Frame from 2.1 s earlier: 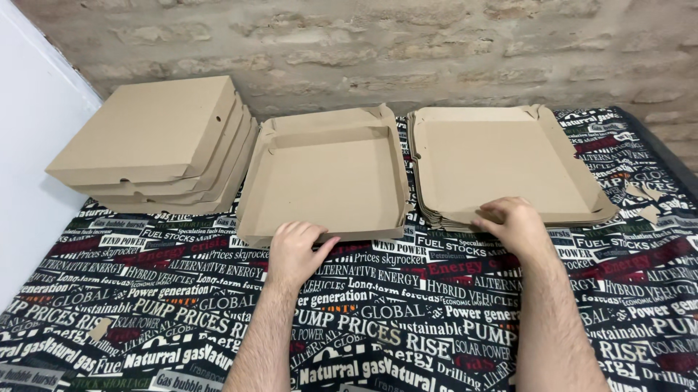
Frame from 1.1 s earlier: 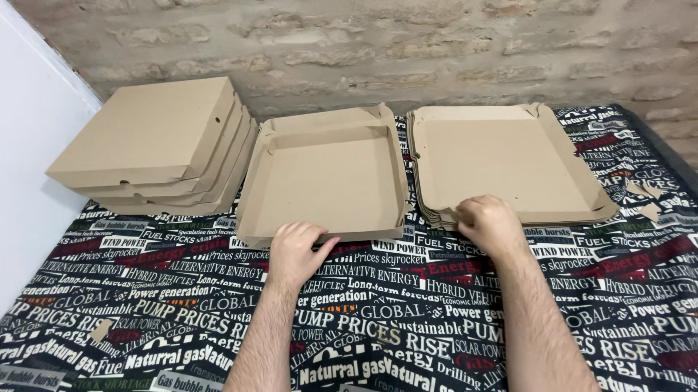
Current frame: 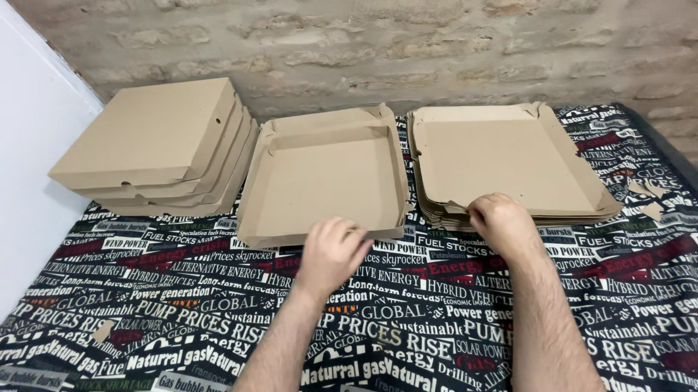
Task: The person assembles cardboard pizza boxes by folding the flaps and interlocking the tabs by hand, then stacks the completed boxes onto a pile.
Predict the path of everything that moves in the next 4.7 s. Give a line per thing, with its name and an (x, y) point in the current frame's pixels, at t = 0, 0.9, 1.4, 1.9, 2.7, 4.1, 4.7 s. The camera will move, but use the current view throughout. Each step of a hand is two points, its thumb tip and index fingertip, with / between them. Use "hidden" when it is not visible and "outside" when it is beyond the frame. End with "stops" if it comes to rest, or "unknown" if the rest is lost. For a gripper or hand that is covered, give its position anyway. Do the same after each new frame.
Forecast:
cardboard pizza box lid: (504, 160) (500, 160) (500, 160) (500, 160) (498, 171) (500, 178) (492, 162)
left hand: (371, 236)/(363, 229) (453, 222)/(450, 229) (451, 222)/(447, 226) (447, 220)/(446, 228) (471, 202)/(448, 205) (449, 207)/(437, 196) (454, 206)/(439, 192)
right hand: (472, 214)/(471, 213) (465, 221)/(467, 220) (466, 221)/(467, 219) (469, 220)/(469, 217) (483, 213)/(479, 206) (469, 210)/(463, 201) (476, 220)/(471, 203)

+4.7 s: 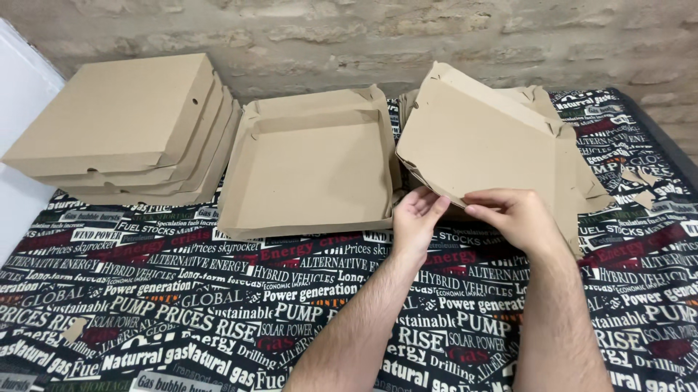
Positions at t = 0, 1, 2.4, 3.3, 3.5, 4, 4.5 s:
cardboard pizza box lid: (487, 150) (496, 161) (522, 145) (516, 162) (515, 159) (512, 161) (498, 119)
cardboard pizza box lid: hidden (443, 198) (494, 187) (601, 185) stops
left hand: (447, 196)/(431, 181) (439, 210)/(441, 204) (484, 211)/(484, 213) (418, 210)/(415, 195) (420, 212)/(420, 196) (423, 214)/(413, 190) (389, 204)/(378, 194)
right hand: (469, 210)/(465, 193) (472, 197)/(467, 188) (510, 177)/(509, 172) (480, 190)/(491, 200) (475, 192)/(489, 202) (467, 196)/(477, 200) (685, 210)/(646, 199)

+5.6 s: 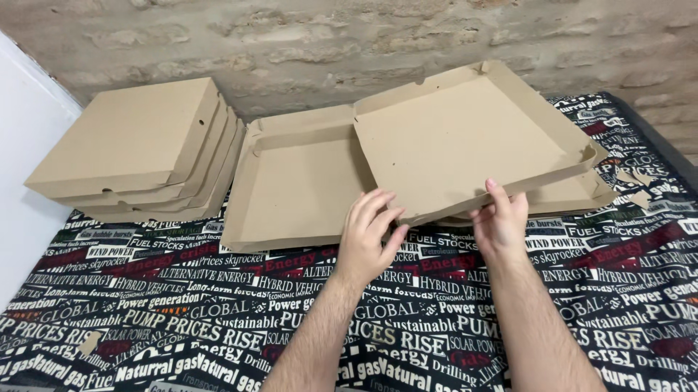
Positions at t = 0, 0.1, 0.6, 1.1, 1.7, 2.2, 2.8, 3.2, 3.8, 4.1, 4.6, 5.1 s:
cardboard pizza box lid: (469, 144) (471, 143) (473, 145) (474, 134) (471, 137) (446, 177) (463, 146) (457, 156) (468, 145) (468, 143) (459, 163) (452, 149)
left hand: (412, 231)/(405, 205) (406, 224)/(403, 212) (401, 219)/(398, 214) (402, 220)/(402, 219) (387, 216)/(382, 211) (326, 210)/(335, 213) (426, 235)/(421, 223) (420, 233)/(417, 231) (417, 228)/(416, 227) (420, 230)/(413, 218) (350, 213)/(350, 209) (356, 203)/(350, 184)
right hand: (491, 183)/(500, 180) (496, 183)/(506, 180) (498, 184)/(506, 179) (487, 184)/(502, 175) (543, 165)/(511, 150) (550, 177)/(524, 172) (523, 178)/(507, 172) (522, 177)/(503, 173) (505, 183)/(505, 174) (506, 185)/(507, 173) (574, 179)/(523, 150) (531, 168)/(512, 173)

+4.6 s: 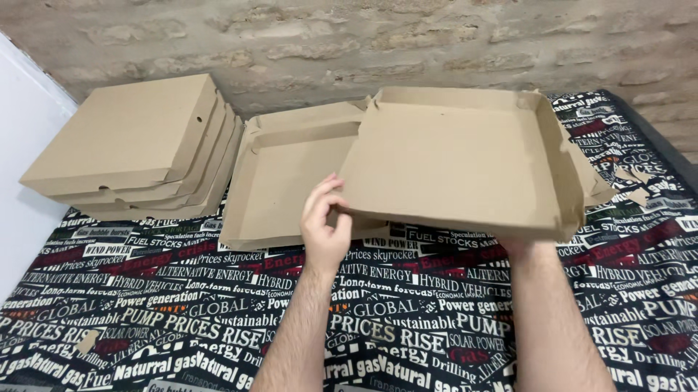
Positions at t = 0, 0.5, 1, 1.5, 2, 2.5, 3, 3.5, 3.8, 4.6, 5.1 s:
cardboard pizza box lid: (458, 161) (451, 146) (474, 145) (469, 140) (502, 124) (505, 88) (402, 64) (288, 140) (288, 161) (310, 178) (319, 178)
cardboard pizza box base: (294, 180) (294, 180) (294, 180) (294, 180) (294, 180) (292, 190) (289, 190) (284, 199) (281, 216) hidden hidden
left hand: (349, 211)/(348, 206) (354, 201)/(349, 182) (414, 231)/(409, 227) (414, 227)/(411, 226) (371, 230)/(367, 228) (253, 246)/(227, 226) (261, 249)/(237, 223) (269, 253)/(246, 226) (268, 251)/(246, 228) (261, 254)/(234, 220) (263, 253)/(247, 225)
right hand: (573, 176)/(522, 147) (529, 165)/(511, 171) (516, 175)/(508, 169) (504, 185)/(502, 177) (525, 178)/(531, 186) (543, 143)/(562, 122) (428, 101)/(444, 71) (312, 149)/(308, 120) (303, 180)/(298, 155) (335, 239)/(330, 211) (409, 215)/(408, 202)

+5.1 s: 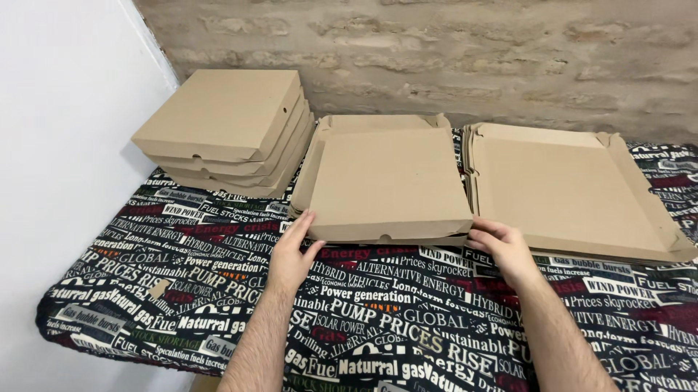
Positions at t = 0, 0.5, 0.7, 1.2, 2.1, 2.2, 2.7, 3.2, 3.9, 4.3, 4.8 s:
cardboard pizza box lid: (389, 182) (387, 182) (386, 181) (388, 183) (379, 172) (379, 169) (317, 117) (196, 115) (202, 107) (207, 90) (211, 91)
cardboard pizza box base: hidden (406, 241) (407, 241) (400, 245) (386, 252) (383, 250) hidden hidden hidden hidden hidden
left hand: (323, 243)/(314, 213) (322, 243)/(312, 213) (322, 244)/(314, 214) (330, 249)/(319, 219) (331, 234)/(318, 230) (342, 234)/(328, 231) (287, 188)/(275, 183) (175, 152)/(174, 156) (220, 142)/(158, 153) (237, 125)/(204, 129) (333, 165)/(321, 149)
right hand: (472, 233)/(471, 220) (466, 235)/(468, 224) (468, 233)/(470, 225) (463, 225)/(466, 233) (437, 243)/(447, 256) (439, 245)/(448, 257) (454, 234)/(434, 253) (433, 243)/(423, 262) (430, 247)/(421, 267) (423, 254)/(418, 274) (408, 270)/(410, 278)

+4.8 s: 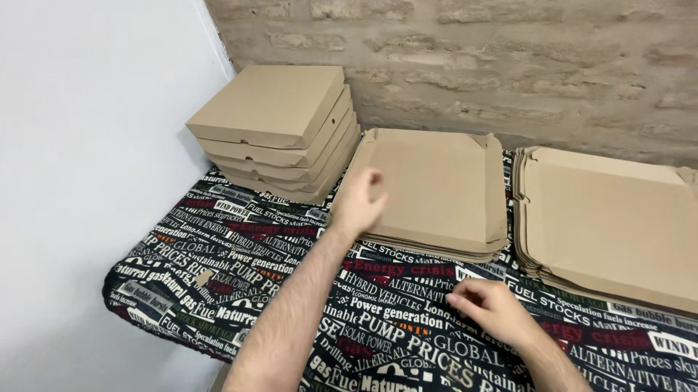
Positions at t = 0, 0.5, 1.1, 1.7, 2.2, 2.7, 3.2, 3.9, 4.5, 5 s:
cardboard pizza box base: (425, 187) (421, 184) (423, 178) (491, 218) (543, 207) (536, 212) (531, 218) (532, 207) (515, 212) (505, 229)
left hand: (380, 182)/(370, 165) (446, 244)/(438, 238) (439, 221)/(432, 227) (489, 270)/(490, 269) (459, 256)/(456, 244) (439, 257)/(433, 245) (444, 260)/(442, 258) (449, 264)/(449, 262) (411, 238)/(405, 230) (377, 226)/(382, 217)
right hand: (448, 298)/(449, 306) (448, 296)/(453, 303) (447, 300)/(457, 307) (494, 256)/(498, 248) (568, 252)/(563, 255) (560, 255)/(553, 257) (568, 255)/(556, 257) (548, 258)/(543, 252) (599, 251)/(573, 245) (625, 264)/(579, 253)

